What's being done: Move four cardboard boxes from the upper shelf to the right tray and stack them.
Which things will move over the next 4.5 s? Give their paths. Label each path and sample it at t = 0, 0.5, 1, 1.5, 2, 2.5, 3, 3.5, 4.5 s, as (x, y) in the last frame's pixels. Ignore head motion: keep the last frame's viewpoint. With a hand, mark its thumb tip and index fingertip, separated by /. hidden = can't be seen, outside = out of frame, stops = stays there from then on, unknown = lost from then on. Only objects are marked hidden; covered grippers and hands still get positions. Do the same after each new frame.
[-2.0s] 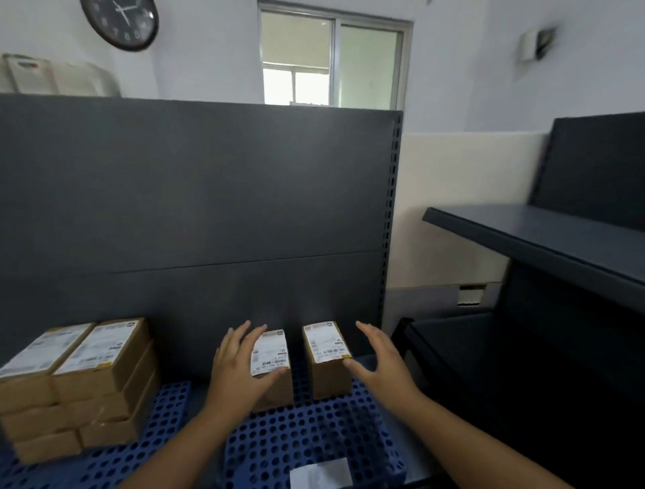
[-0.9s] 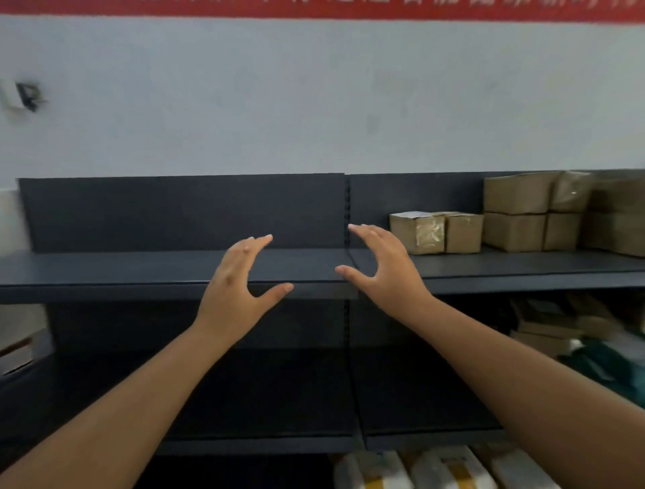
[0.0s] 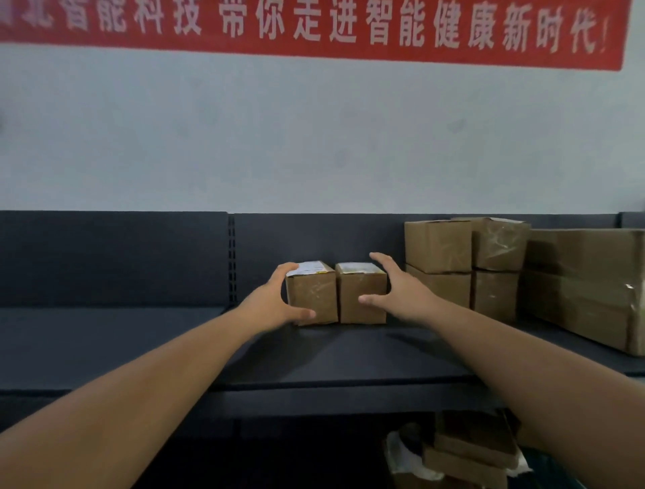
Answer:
small labeled cardboard box: (311, 293) (298, 282) (76, 273) hidden hidden hidden hidden hidden hidden
small cardboard box with yellowish label: (362, 292) (348, 281) (165, 264) outside hidden outside hidden hidden hidden
left hand: (315, 313)/(298, 263) (299, 296)/(288, 257) (86, 303)/(39, 246) unknown
right hand: (358, 298)/(371, 251) (346, 290)/(353, 257) (167, 282)/(176, 231) outside unknown

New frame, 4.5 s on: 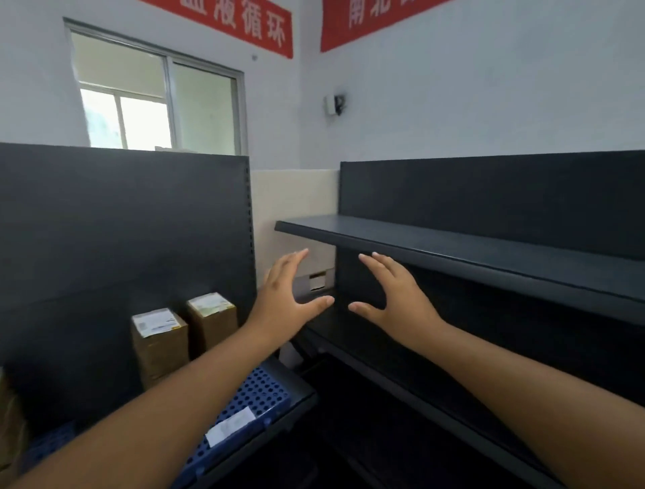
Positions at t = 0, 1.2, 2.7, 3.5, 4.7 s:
small labeled cardboard box: outside outside outside (362, 236) (201, 402)
small labeled cardboard box: hidden hidden hidden (506, 222) (250, 377)
left hand: (331, 294)/(306, 246) outside outside (356, 285)/(309, 193) (205, 449)/(167, 407)

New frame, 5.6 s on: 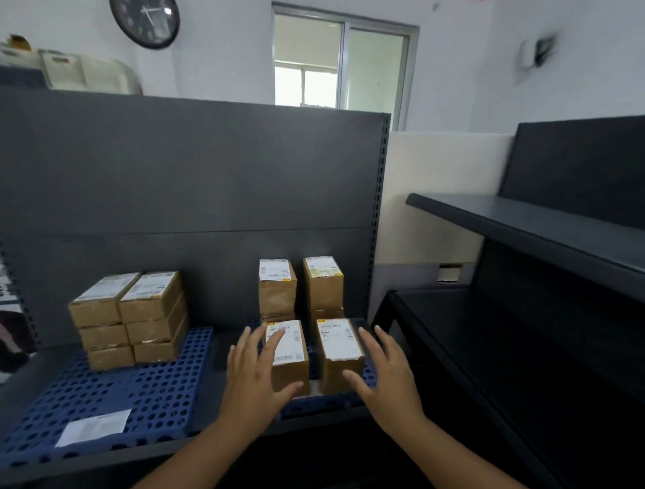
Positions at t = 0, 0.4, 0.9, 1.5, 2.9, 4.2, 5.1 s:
small labeled cardboard box: hidden hidden hidden hidden hidden (258, 292) (289, 321)
small labeled cardboard box: hidden hidden hidden hidden hidden (640, 316) (351, 313)
left hand: (303, 380)/(281, 327) (360, 390)/(343, 308) unknown
right hand: (343, 371)/(360, 326) (417, 396)/(456, 330) unknown

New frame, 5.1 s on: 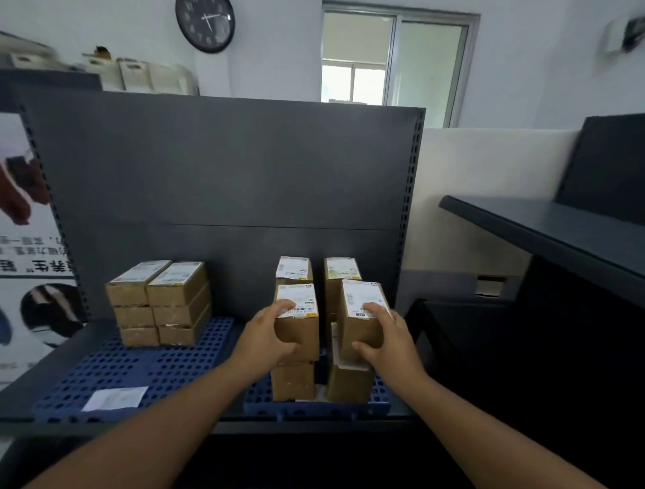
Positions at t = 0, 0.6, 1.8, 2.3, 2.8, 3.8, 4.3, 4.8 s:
small labeled cardboard box: (363, 320) (360, 323) (343, 318) stops
left hand: (299, 346)/(296, 305) (294, 355)/(267, 292) (274, 350)/(264, 318) (273, 282)/(269, 276) (291, 282)/(288, 276) (209, 296)/(190, 266) (95, 320)/(64, 287) (124, 319)/(116, 292)
right hand: (353, 343)/(359, 307) (350, 351)/(388, 297) (372, 355)/(381, 313) (366, 291)/(370, 281) (355, 280)/(350, 277) (286, 264)/(292, 231) (179, 300)/(196, 258) (172, 324)/(191, 291)

